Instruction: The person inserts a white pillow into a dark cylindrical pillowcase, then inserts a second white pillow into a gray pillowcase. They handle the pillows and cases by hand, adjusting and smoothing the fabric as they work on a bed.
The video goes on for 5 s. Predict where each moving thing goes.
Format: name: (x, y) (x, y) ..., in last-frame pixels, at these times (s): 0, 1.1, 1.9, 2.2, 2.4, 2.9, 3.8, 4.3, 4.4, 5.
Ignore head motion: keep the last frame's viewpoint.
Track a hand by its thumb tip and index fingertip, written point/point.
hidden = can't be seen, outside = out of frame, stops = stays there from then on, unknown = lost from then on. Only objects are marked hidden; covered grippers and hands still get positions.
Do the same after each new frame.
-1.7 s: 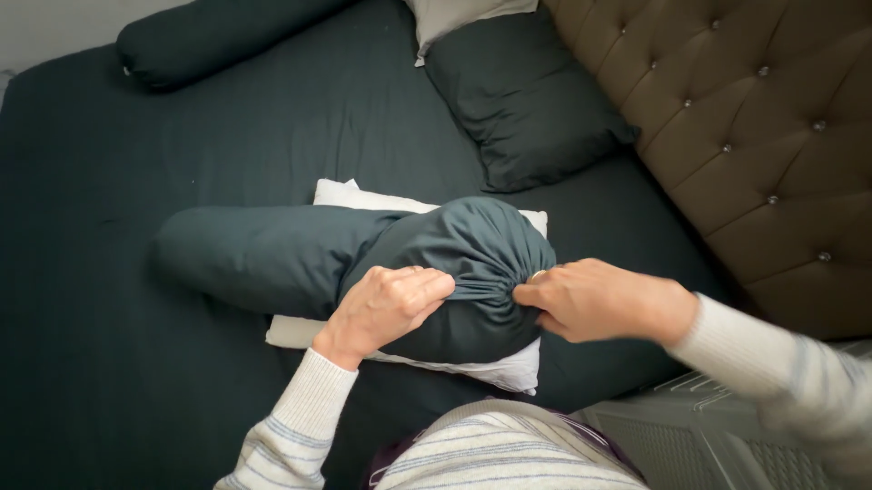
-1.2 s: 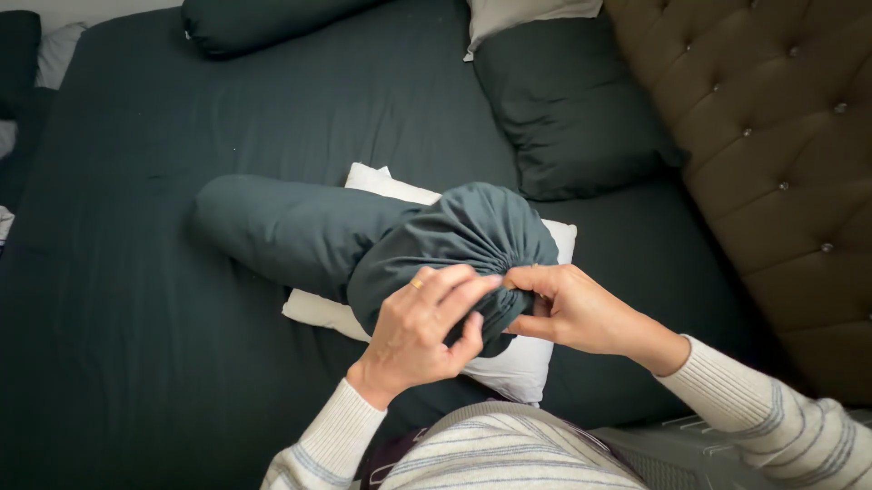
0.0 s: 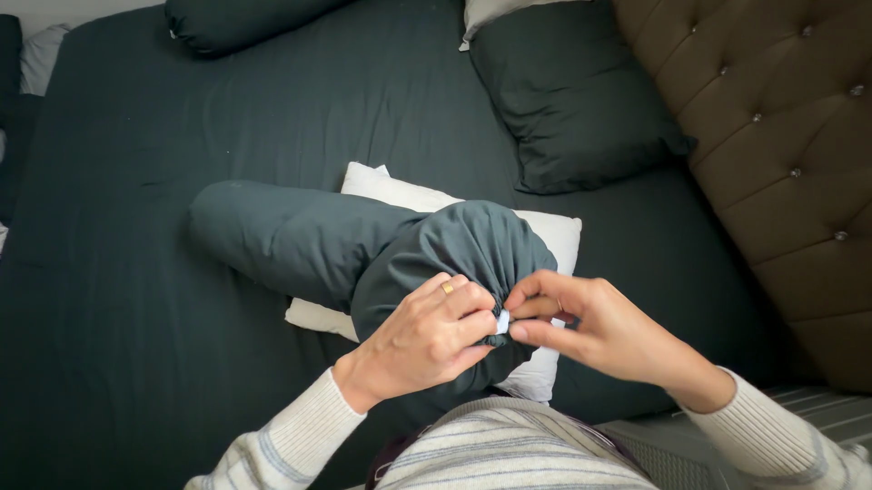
left hand: (488, 350)/(486, 332) (496, 297)/(505, 278) (527, 276)/(503, 266) (524, 277)/(499, 275) (518, 283)/(503, 273) (514, 286)/(491, 281) (518, 281)/(498, 275) (516, 281)/(502, 275) (515, 282)/(502, 276) (524, 288)/(517, 277)
right hand: (522, 333)/(511, 307) (523, 289)/(518, 275) (545, 229)/(546, 225) (565, 214)/(564, 223) (559, 248)/(571, 250) (595, 193)/(583, 218) (531, 273)/(533, 266) (586, 241)/(595, 234) (583, 253)/(592, 243) (654, 172)/(641, 176)

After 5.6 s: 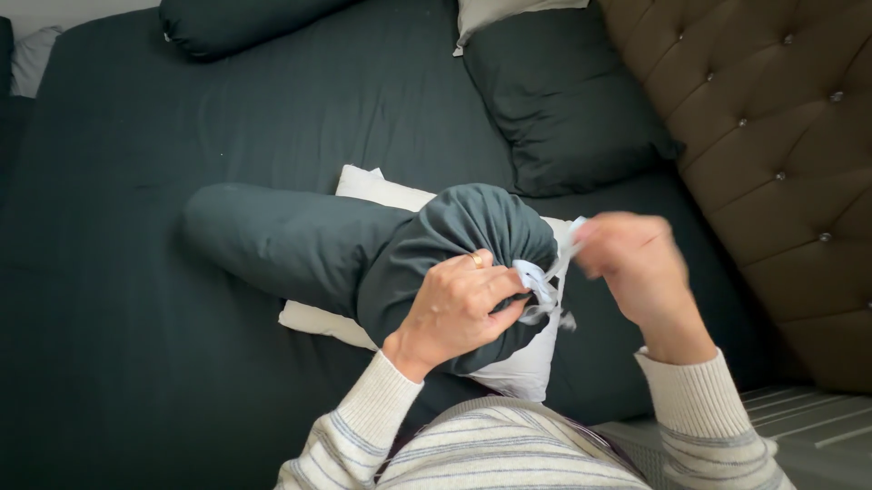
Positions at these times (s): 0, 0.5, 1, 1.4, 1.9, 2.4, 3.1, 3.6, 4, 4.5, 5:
dark green bolster cover: (377, 259) (374, 256) (377, 258) (399, 258) (376, 239) (365, 238) (333, 236) (304, 236) (279, 241) (270, 248) (261, 245)
white bolster pillow: hidden hidden hidden (561, 286) (505, 256) (502, 275) (459, 268) (432, 232) (416, 225) (407, 242) (391, 262)
left hand: (520, 300)/(523, 287) (511, 299)/(504, 296) (526, 318)/(519, 303) (569, 413)/(549, 396) (492, 337)/(447, 219) (497, 315)/(490, 259) (463, 299)/(445, 277) (451, 260)/(422, 227) (427, 234)/(398, 196) (421, 234)/(387, 200) (383, 223)/(365, 215)
right hand: (591, 231)/(588, 254) (841, 142)/(798, 119) (539, 284)/(530, 228) (600, 141)/(597, 128) (589, 160)/(575, 175) (520, 194)/(509, 190) (474, 220)/(484, 228) (479, 283)/(495, 233) (479, 307)/(474, 287) (434, 329)/(425, 311) (436, 366)/(430, 352)

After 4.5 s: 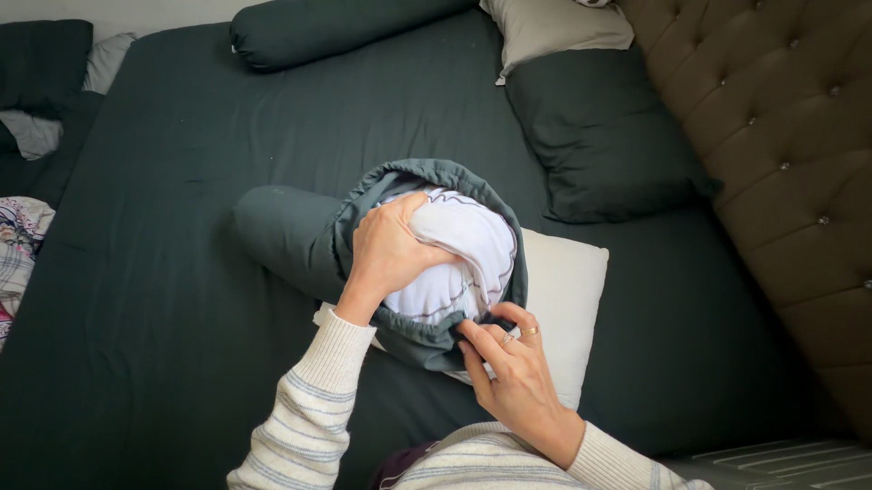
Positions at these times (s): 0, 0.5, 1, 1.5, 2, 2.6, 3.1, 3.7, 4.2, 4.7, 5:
dark green bolster cover: (320, 248) (302, 245) (333, 240) (328, 245) (324, 252) (311, 259) (304, 251) (295, 243) (304, 245) (303, 252) (322, 248)
white bolster pillow: (447, 256) (430, 273) (459, 288) (443, 312) (464, 284) (487, 210) (485, 224) (514, 225) (486, 300) (515, 291) (528, 254)
left hand: (462, 250)/(432, 214) (427, 235)/(410, 226) (472, 251)/(450, 229) (426, 248)/(431, 245) (416, 243)/(414, 235) (449, 256)/(391, 205) (389, 310)/(350, 260) (390, 218)/(385, 176) (445, 221)/(445, 211) (372, 199)/(382, 198) (387, 190)/(396, 184)
right hand: (465, 343)/(459, 325) (457, 382)/(451, 367) (503, 301)/(523, 244) (446, 347)/(453, 305) (486, 288)/(485, 264) (513, 192)/(527, 159) (541, 209)/(552, 168) (582, 246)/(586, 191) (548, 332)/(537, 296) (614, 336)/(619, 326) (636, 245)/(646, 214)

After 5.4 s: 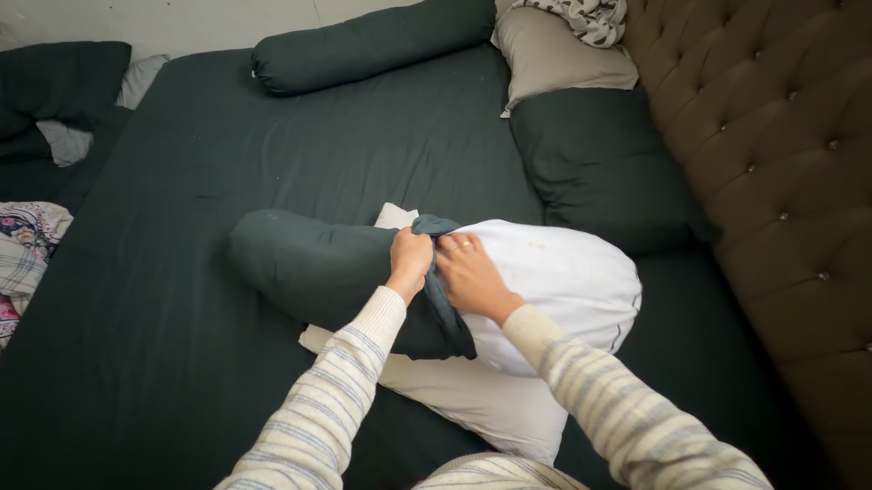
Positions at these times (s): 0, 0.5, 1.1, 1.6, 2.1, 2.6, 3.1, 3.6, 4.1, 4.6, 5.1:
dark green bolster cover: (341, 275) (343, 274) (335, 286) (373, 283) (344, 331) (353, 351) (358, 360) (348, 331) (386, 228) (407, 274) (393, 294)
white bolster pillow: (545, 293) (552, 345) (544, 370) (553, 266) (557, 304) (569, 339) (578, 365) (566, 330) (591, 282) (604, 378) (600, 372)
left hand: (421, 236)/(422, 231) (450, 264)/(430, 245) (442, 303)/(441, 305) (340, 240)/(331, 224) (387, 297)/(374, 281) (471, 327)/(451, 289) (463, 324)/(463, 311) (405, 250)/(409, 235) (387, 230)/(381, 197) (531, 313)/(544, 279) (487, 295)/(480, 297)
right hand: (447, 277)/(436, 251) (449, 300)/(449, 297) (438, 353)/(439, 349) (551, 308)/(540, 295) (549, 345)/(554, 318) (470, 341)/(490, 291) (475, 379)/(502, 345) (501, 319)/(502, 308) (530, 316)/(534, 306) (531, 409)/(537, 390) (479, 364)/(513, 323)

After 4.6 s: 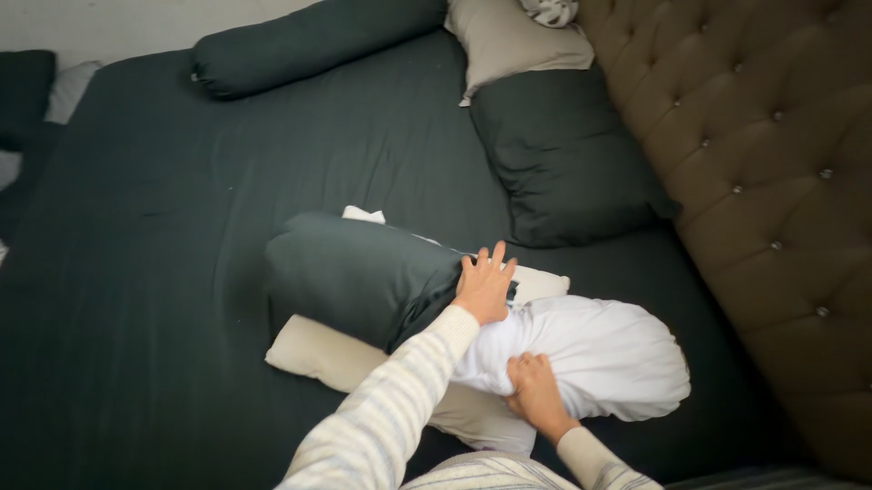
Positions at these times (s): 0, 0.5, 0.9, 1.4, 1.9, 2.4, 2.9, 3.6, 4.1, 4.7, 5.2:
dark green bolster cover: (368, 275) (359, 295) (365, 287) (343, 291) (328, 317) (356, 256) (349, 271) (334, 277) (340, 181) (335, 293) (336, 318)
white bolster pillow: (572, 354) (566, 350) (536, 330) (540, 359) (541, 378) (505, 340) (525, 372) (513, 380) (523, 296) (535, 349) (535, 366)
left hand: (497, 299)/(506, 264) (454, 285)/(447, 287) (377, 215)/(366, 213) (465, 295)/(459, 256) (444, 315)/(421, 305) (372, 216)/(346, 217) (417, 332)/(418, 292) (403, 296)/(394, 285) (347, 185)/(340, 173) (400, 309)/(399, 282) (418, 321)/(405, 303)
right hand: (506, 393)/(510, 373) (448, 358)/(479, 312) (499, 328)/(513, 319) (487, 383)/(494, 366) (444, 346)/(470, 324) (485, 324)/(490, 309) (447, 408)/(454, 387) (426, 378)/(457, 357) (511, 305)/(517, 288) (465, 411)/(471, 387) (423, 363)/(460, 319)

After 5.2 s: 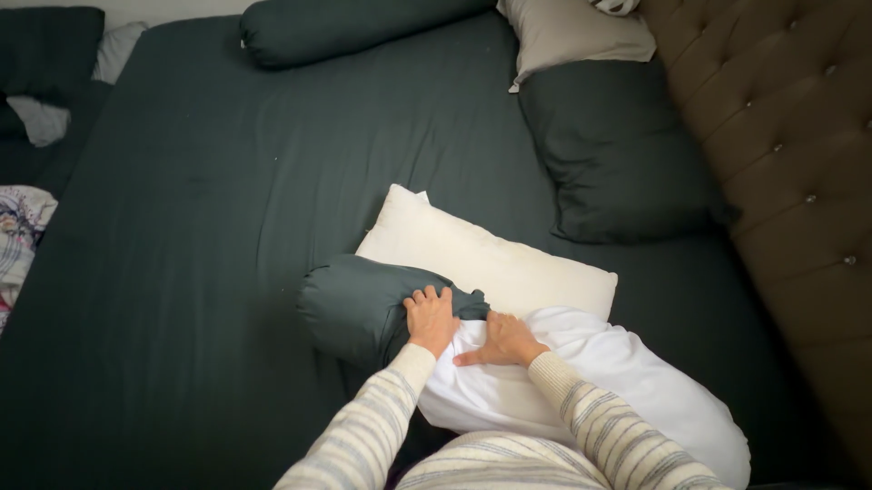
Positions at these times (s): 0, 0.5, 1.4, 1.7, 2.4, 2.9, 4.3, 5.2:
dark green bolster cover: (371, 308) (412, 224) (404, 247) (400, 255) (396, 267) (444, 217) (160, 433) hidden
white bolster pillow: (572, 388) (553, 379) (540, 375) (542, 368) (557, 370) (559, 350) (498, 338) (488, 379)
left hand: (453, 321)/(441, 301) (399, 234)/(387, 219) (379, 265)/(367, 251) (382, 283)/(367, 266) (421, 261)/(423, 244) (416, 214)/(417, 199) (90, 424)/(62, 417) (467, 392)/(493, 317)
right hand: (456, 367)/(495, 324) (506, 355)/(524, 355) (496, 363)/(517, 330) (390, 341)/(433, 276) (426, 330)/(438, 325) (475, 319)/(484, 307) (437, 282)/(448, 256) (578, 360)/(598, 337)

